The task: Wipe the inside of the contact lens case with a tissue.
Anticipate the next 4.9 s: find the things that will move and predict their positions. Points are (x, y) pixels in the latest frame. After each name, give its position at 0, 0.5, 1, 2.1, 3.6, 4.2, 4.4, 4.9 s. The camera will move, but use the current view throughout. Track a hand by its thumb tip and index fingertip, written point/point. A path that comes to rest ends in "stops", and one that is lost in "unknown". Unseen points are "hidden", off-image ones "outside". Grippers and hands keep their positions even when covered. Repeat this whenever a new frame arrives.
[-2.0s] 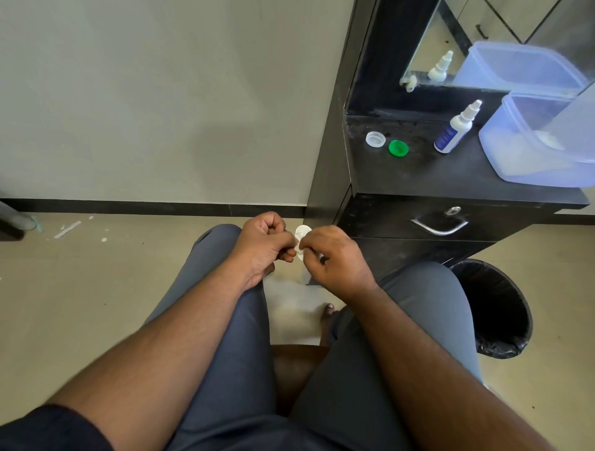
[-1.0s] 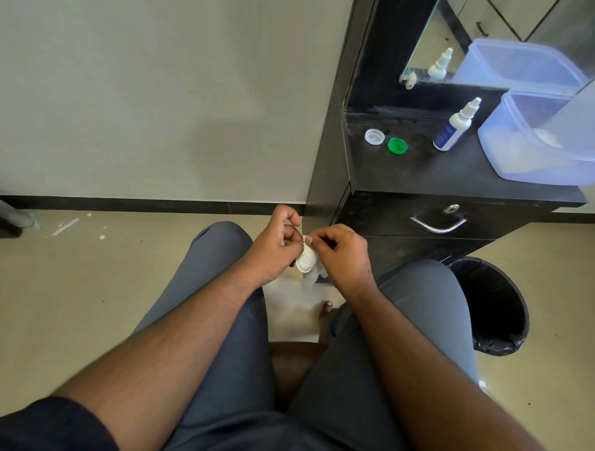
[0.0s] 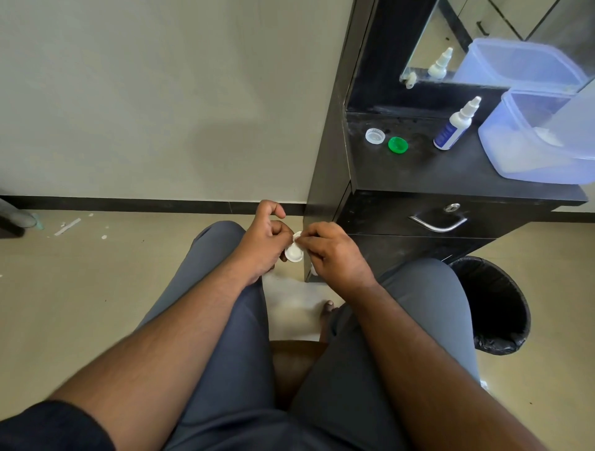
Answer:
white contact lens case: (296, 248) (301, 255) (302, 258) (303, 261) (300, 256) (295, 235) (298, 236) (307, 224)
crumpled white tissue: (299, 237) (313, 259) (312, 271) (308, 252) (310, 262) (315, 251) (316, 244) (304, 246)
left hand: (287, 237)/(285, 217) (292, 245)/(297, 221) (299, 248)/(300, 221) (297, 246)/(300, 224) (291, 249)/(290, 225) (285, 236)/(277, 207) (292, 240)/(295, 224) (299, 228)/(296, 222)
right hand: (306, 248)/(298, 240) (321, 239)/(314, 231) (316, 246)/(309, 242) (314, 241)/(306, 238) (311, 239)/(309, 234) (318, 232)/(317, 226) (320, 235)/(314, 226) (323, 233)/(312, 221)

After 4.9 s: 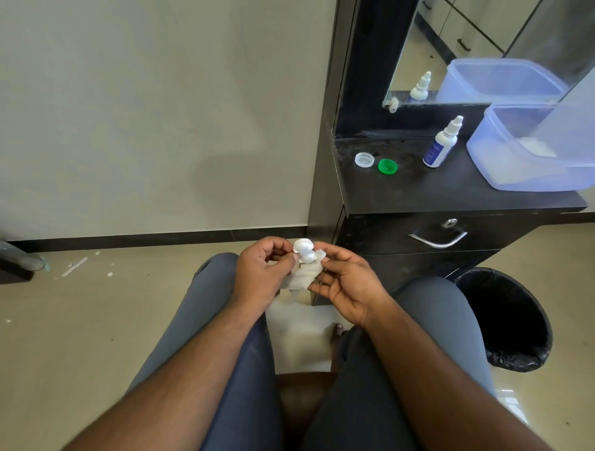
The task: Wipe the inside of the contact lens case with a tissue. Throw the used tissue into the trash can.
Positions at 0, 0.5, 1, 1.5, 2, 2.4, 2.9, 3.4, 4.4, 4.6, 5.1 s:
white contact lens case: (305, 251) (303, 261) (318, 236) (379, 191) stops
crumpled white tissue: (304, 273) (313, 274) (343, 250) (399, 226) (401, 220) (497, 249) (532, 296) (481, 320) hidden hidden hidden
left hand: (297, 256)/(294, 251) (296, 261)/(297, 256) (308, 230)/(318, 222) (378, 179)/(386, 181) (381, 163)/(379, 170) (503, 196)/(505, 195) (537, 214)/(542, 214) (540, 213)/(542, 214) (491, 207)/(497, 206) (447, 147)/(453, 144) (450, 131)/(467, 108)
right hand: (321, 259)/(310, 247) (313, 261)/(302, 256) (355, 230)/(357, 217) (412, 209)/(425, 202) (414, 207)/(427, 199) (514, 230)/(525, 227) (543, 286)/(546, 283) (493, 321)/(490, 317) (521, 229)/(513, 221) (477, 182)/(478, 173) (424, 155)/(430, 134)

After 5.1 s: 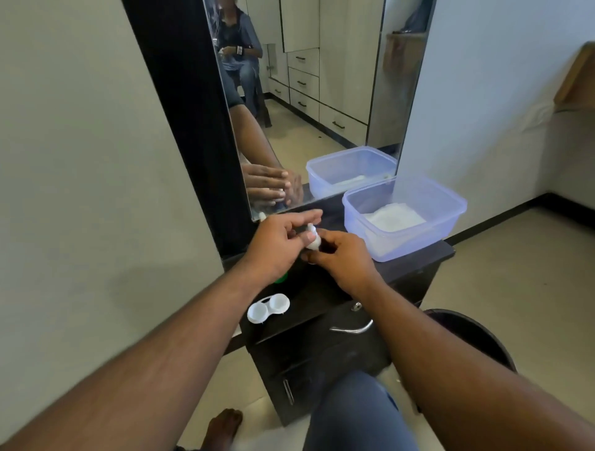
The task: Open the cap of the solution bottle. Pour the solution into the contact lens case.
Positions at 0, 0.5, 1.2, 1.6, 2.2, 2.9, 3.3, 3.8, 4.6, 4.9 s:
solution bottle with blue label: (313, 243) (311, 244) (310, 242) (315, 242) (319, 238) (282, 261) (268, 264) (263, 268) (266, 267) (269, 260)
small white bottle cap: (311, 229) (310, 227) (307, 216) (279, 246) (277, 253) stops
left hand: (312, 233)/(319, 210) (328, 233)/(311, 204) (316, 220)/(309, 204) (287, 253)/(285, 240) (252, 273)/(245, 263) (263, 320)/(250, 295) stops
right hand: (303, 256)/(302, 235) (307, 254)/(303, 247) (300, 254)/(301, 236) (304, 246)/(312, 223) (302, 243)/(309, 206) (266, 264)/(266, 259) (252, 272)/(251, 264) (250, 280)/(248, 272) (250, 278)/(253, 277) (253, 270)/(253, 259)

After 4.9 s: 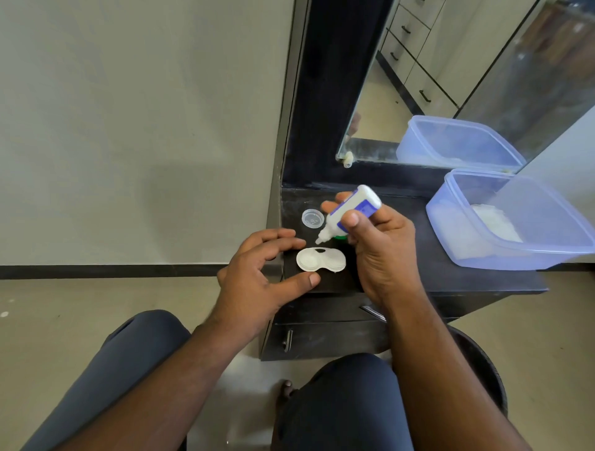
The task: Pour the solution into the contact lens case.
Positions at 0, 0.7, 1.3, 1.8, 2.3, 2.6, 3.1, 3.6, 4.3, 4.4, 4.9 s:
solution bottle with blue label: (351, 211) (342, 217) (361, 211) (339, 219) (340, 218) (400, 197) (376, 215) (369, 219) (387, 216) (391, 218) (380, 225)
right hand: (338, 215)/(335, 202) (325, 225)/(325, 214) (354, 209)/(343, 199) (325, 226)/(322, 219) (328, 221)/(324, 214) (412, 189)/(380, 186) (364, 214)/(358, 206) (352, 222)/(349, 213) (373, 218)/(369, 203) (382, 218)/(370, 206) (352, 232)/(372, 222)

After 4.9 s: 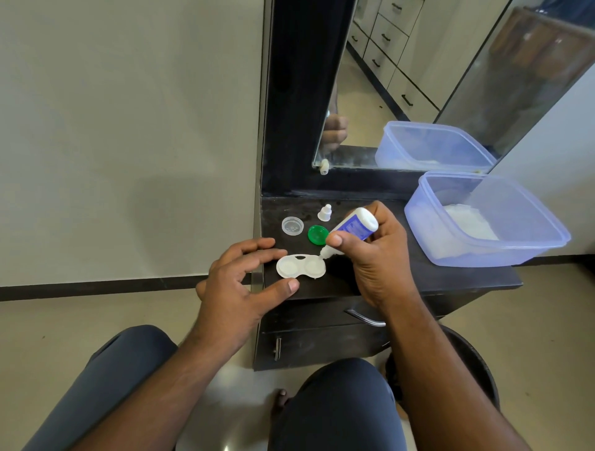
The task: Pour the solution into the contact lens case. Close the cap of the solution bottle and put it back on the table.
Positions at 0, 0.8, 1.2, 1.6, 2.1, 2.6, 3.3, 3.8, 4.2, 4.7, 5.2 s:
solution bottle with blue label: (353, 230) (352, 230) (361, 225) (353, 229) (353, 230) (368, 215) (355, 223) (342, 228) (341, 229) (342, 230) (352, 221)
small white bottle cap: (324, 213) (324, 213) (324, 213) (324, 213) (324, 213) (324, 213) (332, 200) (331, 196) (335, 200) (331, 193) (353, 188)
left hand: (298, 282)/(290, 247) (299, 281)/(289, 246) (299, 281)/(291, 246) (299, 281)/(290, 244) (299, 280)/(288, 244) (281, 246)/(261, 203) (344, 194)/(339, 197) (335, 186)/(338, 174) (331, 190)/(343, 165) (357, 195)/(332, 192) (322, 187)/(329, 161)
right hand: (326, 238)/(347, 228) (320, 237)/(347, 228) (348, 222)/(354, 217) (332, 230)/(348, 226) (327, 229)/(348, 226) (345, 217)/(368, 204) (354, 224)/(372, 242) (336, 231)/(354, 243) (337, 227)/(356, 243) (333, 229)/(356, 239) (346, 222)/(359, 205)

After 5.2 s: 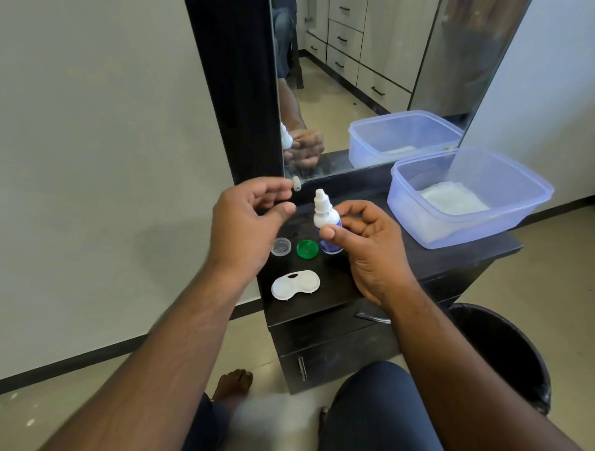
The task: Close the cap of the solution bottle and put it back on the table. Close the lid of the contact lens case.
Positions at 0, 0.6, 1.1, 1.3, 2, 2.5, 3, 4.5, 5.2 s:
solution bottle with blue label: (328, 230) (327, 231) (320, 228) (327, 228) (325, 239) (338, 218) stops
small white bottle cap: (321, 199) (319, 202) (312, 193) (323, 194) (325, 205) (338, 199) stops
translucent white lens case lid: (281, 246) (281, 246) (281, 246) (281, 246) (281, 246) (281, 246) (281, 246) (281, 285) (280, 289)
left hand: (294, 205)/(294, 179) (306, 184)/(308, 185) (316, 192)/(318, 182) (338, 194)/(329, 189) (341, 211)/(338, 196) (290, 230)/(293, 209) (290, 254)/(296, 220) (291, 295)/(284, 270) (280, 299)/(285, 268)
right hand: (322, 232)/(332, 212) (321, 233)/(331, 213) (316, 232)/(316, 212) (316, 241)/(317, 211) (316, 248)/(310, 224) (325, 226)/(335, 204) (331, 221)/(362, 190) (307, 295)/(296, 266) (304, 295)/(295, 268)

